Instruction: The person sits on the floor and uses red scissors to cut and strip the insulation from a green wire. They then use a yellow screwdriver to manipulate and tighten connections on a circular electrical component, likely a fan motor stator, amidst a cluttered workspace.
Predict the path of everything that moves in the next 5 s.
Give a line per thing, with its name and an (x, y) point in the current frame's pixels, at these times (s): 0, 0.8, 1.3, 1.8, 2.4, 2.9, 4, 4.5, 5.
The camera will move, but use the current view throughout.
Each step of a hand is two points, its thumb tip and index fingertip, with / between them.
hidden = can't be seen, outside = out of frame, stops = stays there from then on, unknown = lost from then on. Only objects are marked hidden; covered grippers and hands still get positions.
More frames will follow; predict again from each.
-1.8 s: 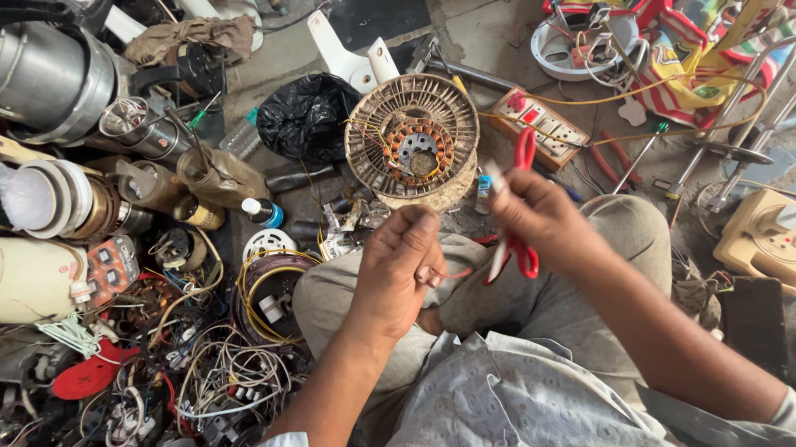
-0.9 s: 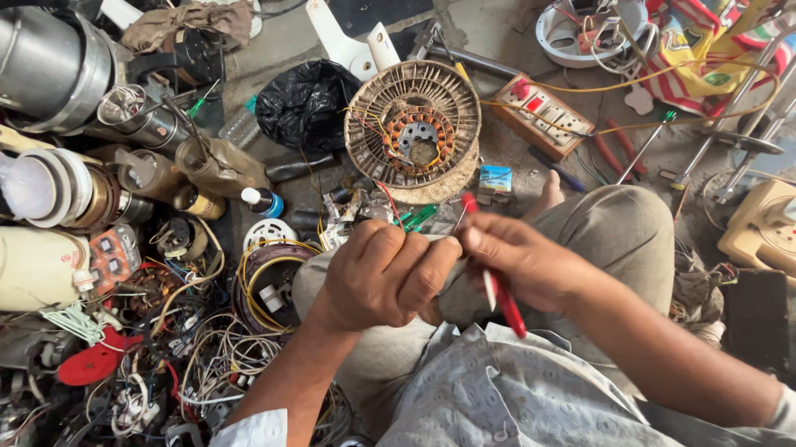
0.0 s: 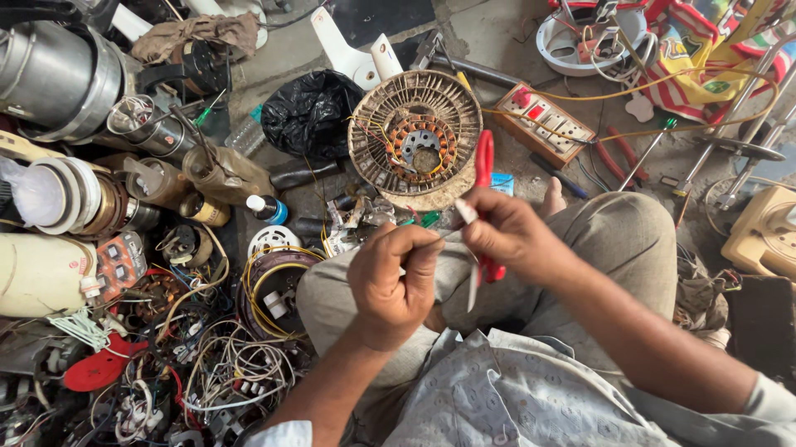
red-handled scissors: (483, 230) (539, 154) (572, 168) (486, 282) (629, 246) (636, 259) (650, 251) (560, 250) (536, 268)
short thin red wire: (401, 245) (424, 302) (408, 262) (392, 220) (428, 252) (466, 272) hidden (459, 276) (455, 296)
left hand: (445, 239)/(431, 236) (426, 241)/(433, 251) (422, 238)/(422, 235) (441, 270)/(440, 252) (420, 222)/(419, 222) (441, 229)/(444, 237) (447, 219)/(438, 215) (437, 232)/(445, 235) (444, 249)/(449, 249)
right hand: (467, 227)/(458, 226) (480, 235)/(497, 177) (512, 202)/(533, 182) (471, 234)/(463, 275) (613, 263)/(618, 230) (618, 303)/(629, 241) (660, 290)/(659, 243) (565, 291)/(566, 234) (552, 310)/(540, 245)

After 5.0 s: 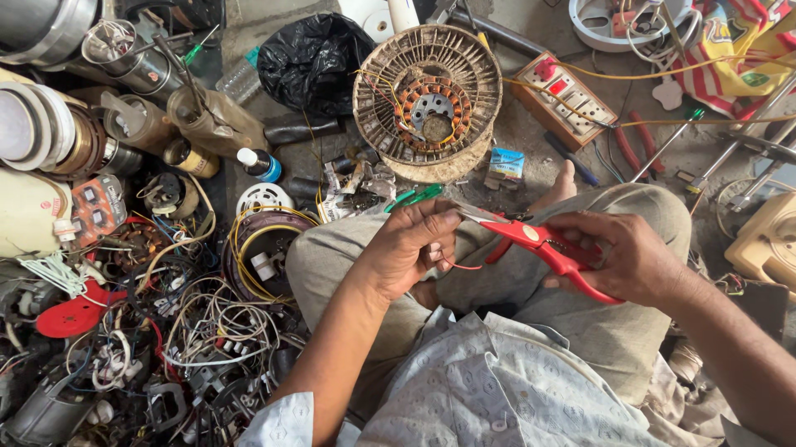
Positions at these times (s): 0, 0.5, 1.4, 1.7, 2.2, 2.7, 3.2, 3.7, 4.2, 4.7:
red-handled scissors: (542, 243) (541, 244) (492, 283) (490, 280) (483, 281) stops
left hand: (451, 217)/(456, 216) (451, 229)/(452, 204) (429, 178)/(427, 181) (430, 132)/(424, 131) (433, 108)/(431, 102) (432, 112)/(428, 100) (434, 91)/(426, 88) (435, 91)/(427, 87) (441, 103)/(435, 107) (442, 110)/(439, 113)
right hand: (554, 287)/(550, 221) (552, 286)/(550, 225) (518, 310)/(509, 270) (520, 292)/(506, 261) (451, 105)/(453, 96) (448, 106)/(453, 104) (463, 90)/(467, 96) (458, 99)/(459, 96) (461, 107)/(455, 85) (467, 116)/(459, 97)

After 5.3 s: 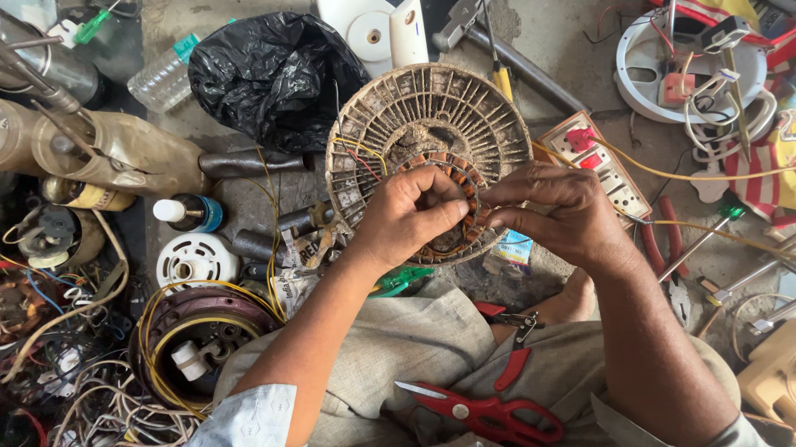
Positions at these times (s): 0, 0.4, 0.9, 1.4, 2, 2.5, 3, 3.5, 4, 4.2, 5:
left hand: (464, 208)/(457, 211) (466, 213)/(458, 214) (464, 216)/(459, 217) (450, 192)/(449, 185) (460, 187)/(458, 180) (436, 178)/(452, 175) (448, 195)/(461, 190) (449, 197)/(459, 192) (455, 192)/(459, 197) (454, 186)/(456, 189) (267, 165)/(275, 161)
right hand: (491, 227)/(488, 196) (487, 230)/(482, 198) (490, 220)/(490, 199) (500, 185)/(507, 181) (482, 199)/(473, 202) (477, 201)/(475, 202) (470, 207)/(471, 202) (467, 211)/(469, 206) (469, 210)/(468, 205) (467, 199)/(466, 196) (549, 436)/(545, 403)

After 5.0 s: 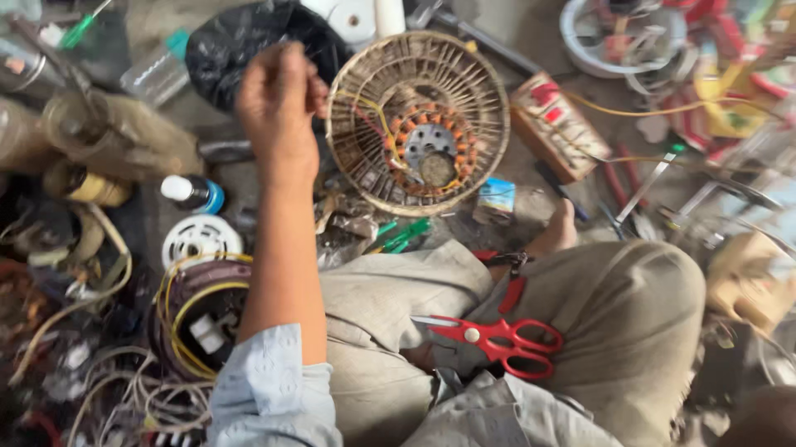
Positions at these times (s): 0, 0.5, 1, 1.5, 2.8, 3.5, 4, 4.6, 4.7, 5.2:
red-handled scissors: (490, 338) (490, 338) (488, 281) (501, 272) (492, 206) stops
small yellow screwdriver: hidden hidden hidden hidden hidden hidden hidden (540, 236) (544, 192) (510, 111)
left hand: (288, 42)/(292, 45) (252, 48)/(256, 40) (291, 74)/(293, 67) (302, 71)/(306, 73) (298, 83)/(305, 80) (256, 92)/(267, 87) (327, 87)/(332, 93) (340, 90)/(344, 97) (346, 94)/(349, 96) (378, 98)/(380, 99)
right hand: (564, 286)/(555, 261) (600, 275)/(602, 245) (513, 327)/(500, 288) (524, 301)/(514, 263) (469, 332)/(474, 329) (474, 335)/(473, 329) (519, 331)/(512, 317) (526, 241)/(504, 222) (534, 207)/(524, 182) (498, 123)/(507, 111)

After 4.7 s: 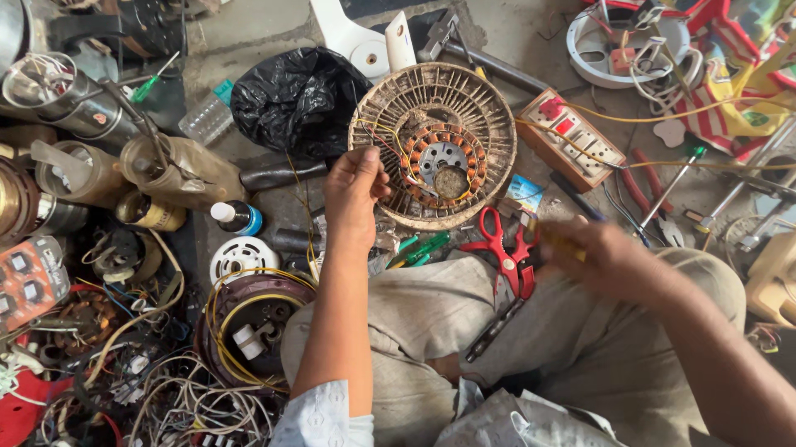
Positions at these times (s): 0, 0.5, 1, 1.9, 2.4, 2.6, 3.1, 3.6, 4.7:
small yellow screwdriver: (560, 242) (525, 165) (526, 156) (556, 138) (543, 135) (526, 143) (525, 158) (526, 158) (522, 164)
left hand: (372, 153)/(375, 155) (400, 157)/(402, 158) (488, 127)/(487, 127) (519, 141)/(518, 137) (514, 128)/(511, 127) (519, 116)/(512, 117) (516, 115)/(510, 114) (513, 119)/(506, 118) (508, 124)/(502, 121)
right hand: (551, 256)/(540, 232) (514, 177)/(522, 165) (527, 162)/(513, 165) (533, 145)/(529, 148) (538, 140)/(518, 145) (528, 143)/(506, 155) (523, 144)/(509, 168) (524, 147)/(502, 162) (517, 152)/(511, 179)

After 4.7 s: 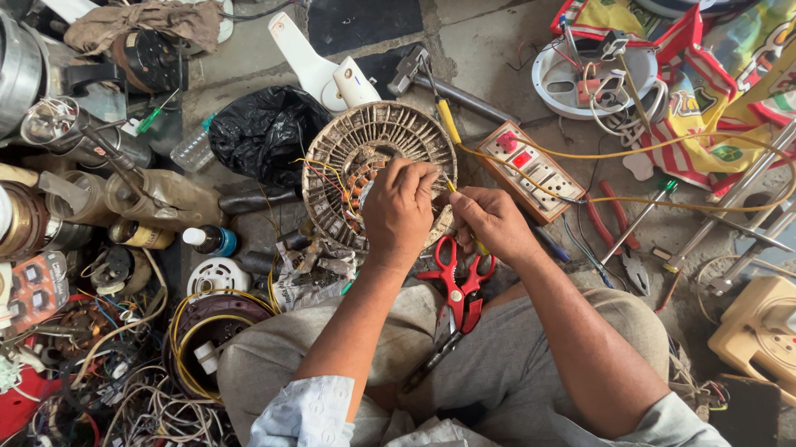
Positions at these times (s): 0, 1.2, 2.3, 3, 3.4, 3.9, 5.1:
small yellow screwdriver: (463, 206) (489, 198) (477, 180) (469, 188) (485, 177) hidden (460, 210)
yellow-handled soldering iron: (448, 119) (448, 119) (448, 119) (448, 119) (448, 119) (448, 119) (464, 93)
left hand: (436, 172)/(429, 170) (454, 195)/(456, 189) (445, 185)/(443, 186) (441, 191)/(440, 194) (437, 190)/(439, 192) (316, 179)/(316, 177) (340, 173)/(338, 174)
right hand: (455, 195)/(454, 220) (469, 190)/(467, 195) (471, 185)/(467, 165) (465, 196)/(462, 179) (479, 182)/(482, 167) (525, 215)/(530, 214) (475, 112)/(486, 96)

